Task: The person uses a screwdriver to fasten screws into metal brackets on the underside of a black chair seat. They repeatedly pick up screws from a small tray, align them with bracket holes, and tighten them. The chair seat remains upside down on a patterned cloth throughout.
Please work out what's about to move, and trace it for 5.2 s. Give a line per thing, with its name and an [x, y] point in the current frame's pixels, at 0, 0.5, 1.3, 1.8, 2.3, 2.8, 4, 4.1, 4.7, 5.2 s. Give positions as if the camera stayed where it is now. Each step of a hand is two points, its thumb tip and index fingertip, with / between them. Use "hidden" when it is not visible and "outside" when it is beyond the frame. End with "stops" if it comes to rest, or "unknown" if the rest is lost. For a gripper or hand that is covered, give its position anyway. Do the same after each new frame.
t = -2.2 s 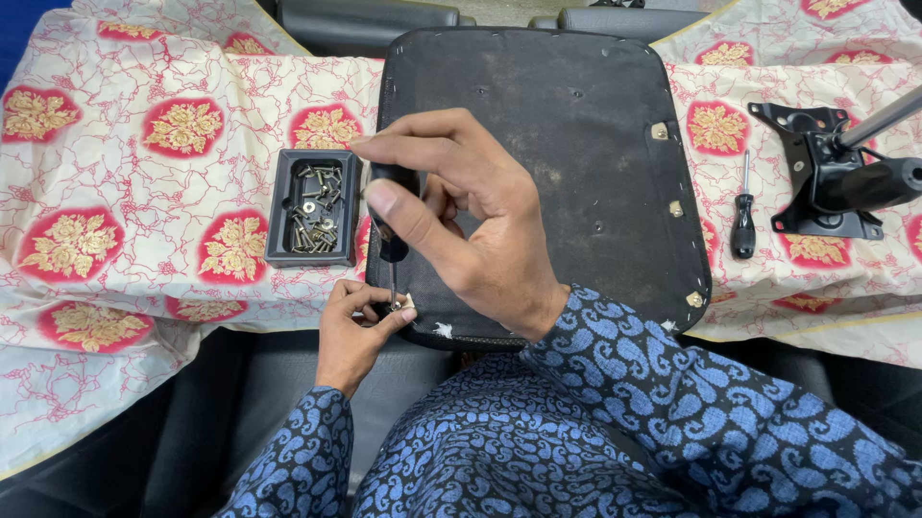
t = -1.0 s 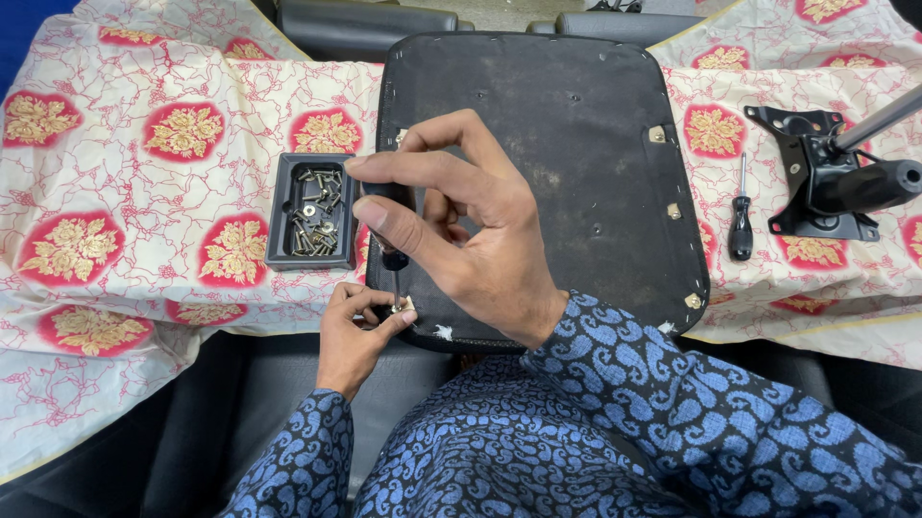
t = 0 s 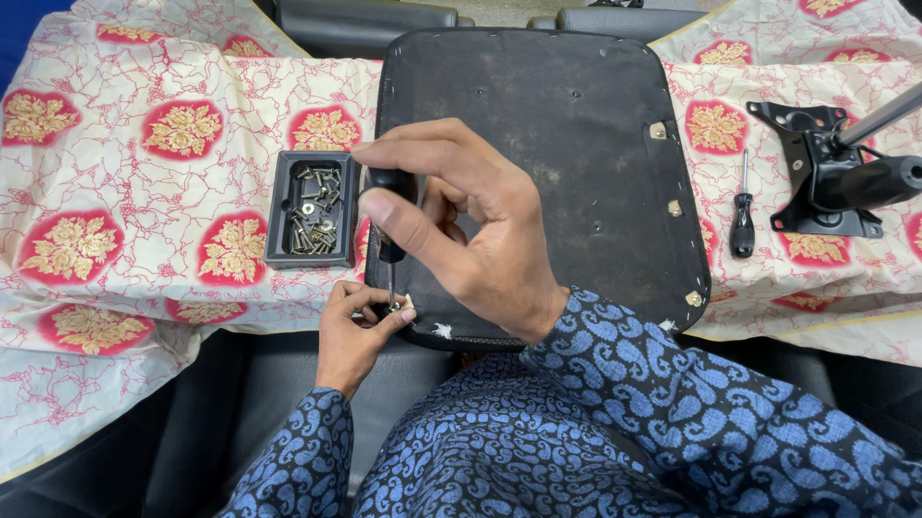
right hand: [379, 207]/[370, 170] [389, 206]/[374, 161] [378, 212]/[370, 159] [372, 208]/[366, 170] [372, 210]/[363, 165] [371, 212]/[363, 168] [387, 200]/[370, 160] [402, 197]/[374, 161] [375, 211]/[365, 172] [378, 210]/[367, 175]

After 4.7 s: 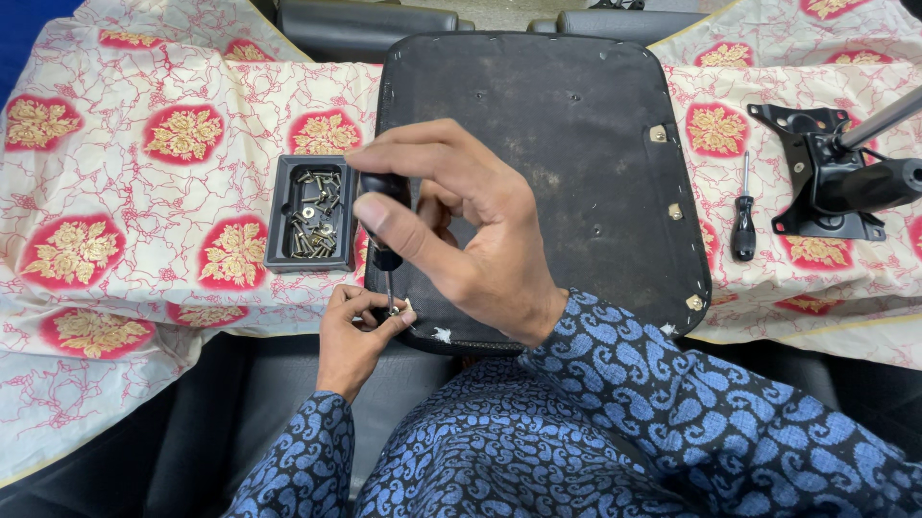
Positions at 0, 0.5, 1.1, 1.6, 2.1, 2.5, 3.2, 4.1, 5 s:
large black-handled screwdriver: [386, 240] [386, 242] [391, 243] [406, 229] [487, 149] [517, 175] stops
right hand: [373, 213]/[363, 174] [375, 212]/[365, 177] [369, 217]/[361, 168] [399, 184]/[391, 147] [596, 111]/[582, 101] [592, 180]/[597, 176] [418, 269]/[414, 256] [394, 318]/[388, 309] [403, 323]/[380, 321]

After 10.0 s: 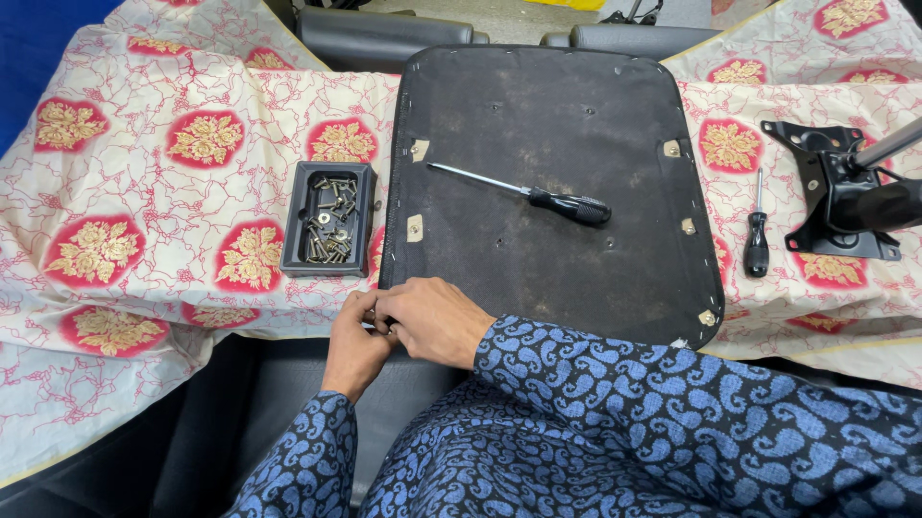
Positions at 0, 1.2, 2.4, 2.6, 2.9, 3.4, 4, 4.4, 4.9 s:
left hand: [403, 333]/[399, 300] [409, 333]/[397, 299] [409, 334]/[400, 302] [411, 334]/[401, 305] [407, 328]/[396, 316] [418, 322]/[401, 319] [426, 328]/[398, 313] [427, 330]/[400, 313] [431, 321]/[406, 307]
right hand: [403, 329]/[389, 324] [405, 330]/[392, 325] [405, 325]/[381, 314] [406, 323]/[377, 315] [414, 326]/[361, 313] [461, 281]/[452, 265] [475, 273]/[468, 262] stops

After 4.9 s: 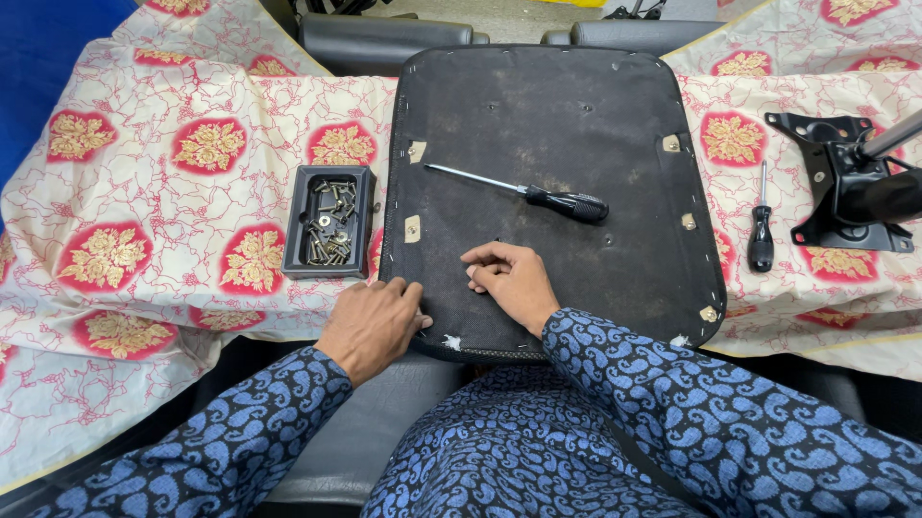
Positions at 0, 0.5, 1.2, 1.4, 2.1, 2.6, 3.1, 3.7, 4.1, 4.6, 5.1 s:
large black-handled screwdriver: [524, 191] [524, 191] [524, 191] [524, 191] [524, 191] [524, 191] [524, 191] [524, 191] [529, 197] [476, 155] [453, 156]
left hand: [429, 321]/[404, 308] [411, 324]/[402, 328] [411, 326]/[410, 328] [411, 324]/[402, 334] [450, 264]/[452, 272] [438, 227]/[455, 236] [369, 216]/[382, 228] [371, 217]/[369, 216] [422, 250]/[400, 216] [405, 239]/[384, 198] [402, 229]/[391, 216]
right hand: [472, 270]/[465, 261] [472, 270]/[464, 262] [473, 273]/[465, 264] [473, 273]/[464, 263] [467, 271]/[460, 258] [455, 247]/[453, 233] [472, 222]/[467, 232] [499, 216]/[501, 207] [550, 219]/[559, 194] [490, 136]/[523, 101] [458, 112]/[486, 64]

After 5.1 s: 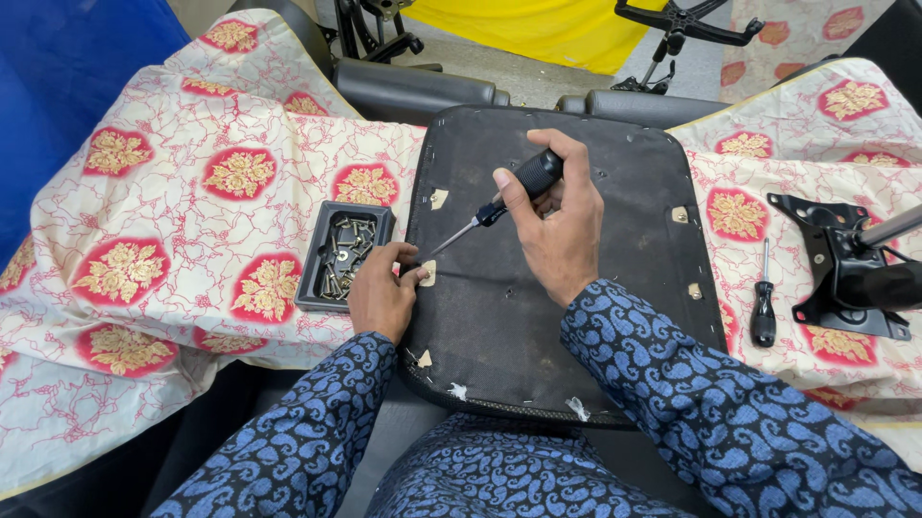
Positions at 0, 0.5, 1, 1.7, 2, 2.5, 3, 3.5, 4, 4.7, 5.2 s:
large black-handled screwdriver: [490, 213] [458, 199] [446, 196] [449, 197] [446, 200] [439, 208] [443, 201] stops
right hand: [501, 175]/[532, 135] [443, 179]/[462, 101] [421, 192]/[436, 113] [427, 186]/[445, 106] [421, 191]/[441, 115] [418, 177]/[418, 127] [421, 165]/[429, 104] [432, 158]/[440, 110] [442, 154]/[442, 114] stops

